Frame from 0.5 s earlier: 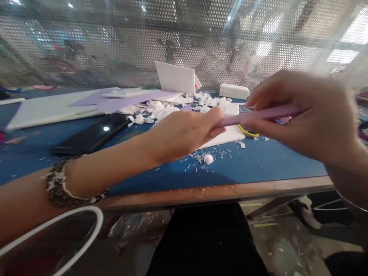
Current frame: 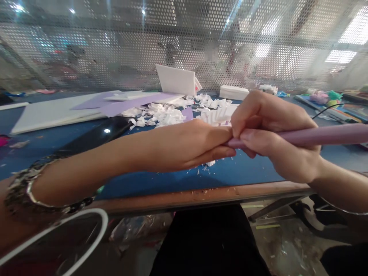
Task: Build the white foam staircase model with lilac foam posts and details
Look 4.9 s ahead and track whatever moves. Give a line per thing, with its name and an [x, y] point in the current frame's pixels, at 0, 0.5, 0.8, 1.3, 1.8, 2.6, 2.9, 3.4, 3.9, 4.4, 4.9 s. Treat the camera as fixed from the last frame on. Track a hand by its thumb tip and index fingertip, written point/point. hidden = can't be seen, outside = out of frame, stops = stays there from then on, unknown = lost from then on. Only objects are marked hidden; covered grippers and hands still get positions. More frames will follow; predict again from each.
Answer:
small round white foam piece: [211, 163] [211, 163] [211, 163] [211, 163] [211, 163] [211, 163] [211, 163] [211, 163] [211, 163] [206, 147] [196, 134]
pink marker pen: [305, 137] hidden hidden [235, 141] [227, 151] [215, 111] [212, 94] [209, 65] [206, 90] [197, 58] [214, 105]
translucent pink marker cap: [226, 143] [184, 147] [207, 158] [213, 154] [216, 160] [224, 132] [224, 134] [220, 113] [210, 119] [236, 114] [248, 109]
white foam staircase model: [217, 117] [217, 117] [217, 117] [217, 117] [217, 117] [206, 125] [205, 117] [201, 106] [196, 113] stops
small J-shaped lilac offcut: [187, 114] [187, 114] [187, 114] [187, 114] [187, 114] [183, 118] [175, 115] [162, 110] [150, 106] stops
left hand: [234, 151]/[224, 160] [191, 152]/[181, 163] [215, 159]/[216, 165] [217, 160]/[212, 168] [223, 165]/[216, 175] [175, 114]/[173, 118] [152, 105]/[154, 107] [168, 98]/[168, 103] [208, 148]/[213, 138] [210, 162]/[214, 159] [200, 148]/[203, 146]
right hand: [243, 134]/[250, 142] [301, 108]/[285, 112] [249, 130]/[246, 136] [235, 123]/[234, 131] [229, 127]/[228, 131] [229, 115]/[229, 114] [233, 106]/[231, 107] [223, 82]/[209, 82] [211, 98]/[200, 98] [214, 95]/[206, 85] [205, 122]/[207, 124]

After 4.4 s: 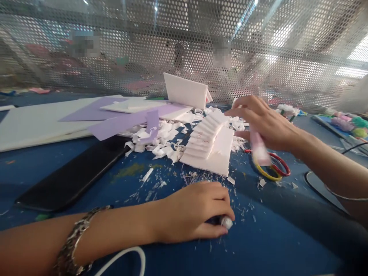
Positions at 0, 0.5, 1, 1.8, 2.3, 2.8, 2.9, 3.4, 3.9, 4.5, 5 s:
small round white foam piece: [227, 222] [213, 193] stops
pink marker pen: [256, 140] [251, 169] [249, 173] [250, 176] [250, 175] [250, 178] [250, 178] [252, 181] [252, 182] [250, 188] [249, 188]
translucent pink marker cap: [262, 156] [280, 161] [271, 159] [276, 163] [274, 162] [275, 168] [274, 168] [275, 173] [275, 175] [276, 184] [275, 185]
left hand: [227, 233]/[232, 221] [212, 200]/[215, 192] [213, 197]/[216, 194] [213, 195]/[215, 194] [213, 196]/[217, 193] [214, 196]/[217, 193] [214, 196]/[218, 193] [214, 195]/[218, 193] [214, 195]/[215, 193] [211, 193]/[213, 193] [212, 193]/[211, 192]
right hand: [237, 131]/[225, 116] [225, 175]/[226, 175] [223, 183]/[229, 184] [222, 184]/[229, 186] [222, 186]/[230, 188] [223, 185]/[230, 188] [224, 185]/[231, 188] [226, 187]/[233, 190] [226, 187]/[232, 189] [223, 193]/[227, 195] [223, 191]/[225, 192]

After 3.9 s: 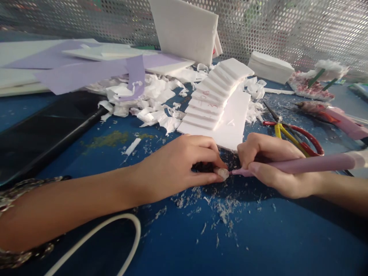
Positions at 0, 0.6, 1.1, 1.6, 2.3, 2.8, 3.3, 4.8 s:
pink marker pen: [293, 166] [287, 176] [287, 175] [291, 171] [287, 175] [288, 174] [293, 171] [290, 181]
translucent pink marker cap: [359, 159] [355, 177] [355, 178] [359, 170] [355, 178] [357, 174] [365, 166] [358, 188]
left hand: [224, 178]/[224, 174] [220, 175]/[222, 174] [222, 174]/[219, 173] [224, 175]/[220, 175] [222, 178]/[216, 175] [222, 177]/[215, 174] [215, 175]/[224, 178] [221, 175]/[222, 175]
right hand: [245, 169]/[254, 174] [239, 177]/[245, 181] [239, 174]/[243, 176] [243, 171]/[246, 175] [241, 176]/[244, 177] [243, 178]/[245, 180] [245, 177]/[245, 181] [240, 178]/[243, 182]

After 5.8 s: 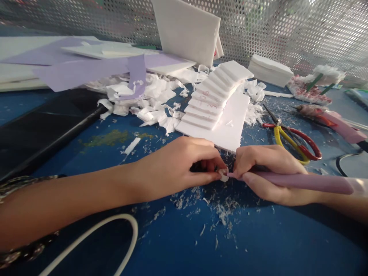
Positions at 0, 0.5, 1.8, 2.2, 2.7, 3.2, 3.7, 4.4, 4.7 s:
pink marker pen: [293, 181] [295, 183] [294, 183] [296, 176] [291, 186] [291, 175] [289, 179] [290, 170] [290, 170]
translucent pink marker cap: [359, 186] [360, 189] [362, 188] [366, 177] [365, 192] [363, 175] [363, 181] [361, 165] [363, 166]
left hand: [218, 174]/[220, 175] [220, 175]/[217, 177] [221, 175]/[221, 177] [220, 175]/[224, 178] [224, 183]/[220, 175] [220, 178]/[220, 178] [224, 183]/[219, 169] [221, 180]/[221, 177] [221, 180]/[220, 176]
right hand: [241, 178]/[243, 183] [244, 178]/[245, 185] [245, 181]/[247, 186] [246, 178]/[248, 181] [243, 186]/[244, 190] [243, 180]/[244, 182] [241, 182]/[242, 184] [243, 175]/[245, 180] [243, 177]/[246, 179]

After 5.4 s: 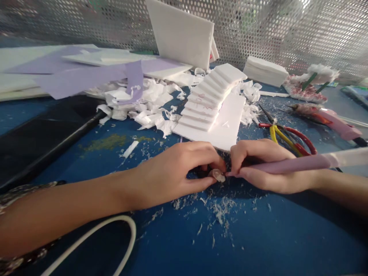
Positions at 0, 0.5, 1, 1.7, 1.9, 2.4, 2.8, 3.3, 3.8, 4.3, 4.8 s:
pink marker pen: [283, 166] [285, 166] [283, 169] [279, 179] [286, 168] [282, 165] [282, 168] [282, 168] [284, 168] [281, 164] [281, 162]
translucent pink marker cap: [348, 158] [351, 158] [348, 163] [347, 181] [354, 164] [347, 154] [346, 159] [348, 158] [350, 159] [351, 156] [348, 149]
left hand: [215, 179]/[223, 175] [218, 181]/[217, 178] [218, 175]/[222, 175] [216, 174]/[220, 176] [215, 174]/[222, 176] [219, 175]/[223, 169] [219, 176]/[228, 163] [219, 177]/[226, 167] stops
right hand: [238, 174]/[238, 176] [239, 174]/[242, 176] [238, 174]/[239, 178] [236, 183]/[235, 187] [239, 173]/[239, 177] [238, 174]/[237, 178] [239, 175]/[238, 179] [240, 176]/[237, 180] [239, 177]/[237, 182] [238, 171]/[237, 176] [238, 173]/[239, 176]

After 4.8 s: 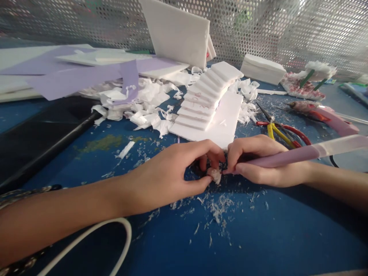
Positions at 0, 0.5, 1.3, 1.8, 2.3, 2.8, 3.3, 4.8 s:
pink marker pen: [276, 160] [278, 162] [275, 164] [278, 160] [276, 166] [275, 168] [276, 166] [281, 168]
translucent pink marker cap: [342, 146] [343, 152] [341, 153] [343, 149] [342, 157] [342, 161] [342, 159] [346, 157]
left hand: [212, 177]/[222, 167] [217, 176]/[222, 168] [219, 176]/[225, 164] [221, 176]/[221, 162] [220, 180]/[219, 165] [219, 179]/[221, 166] [220, 178]/[221, 165] [211, 183]/[214, 180]
right hand: [234, 172]/[235, 175] [235, 169]/[235, 174] [234, 172]/[233, 177] [234, 168]/[233, 173] [235, 176]/[232, 180] [232, 175]/[229, 178] [231, 174]/[229, 178] [237, 180]/[234, 186]

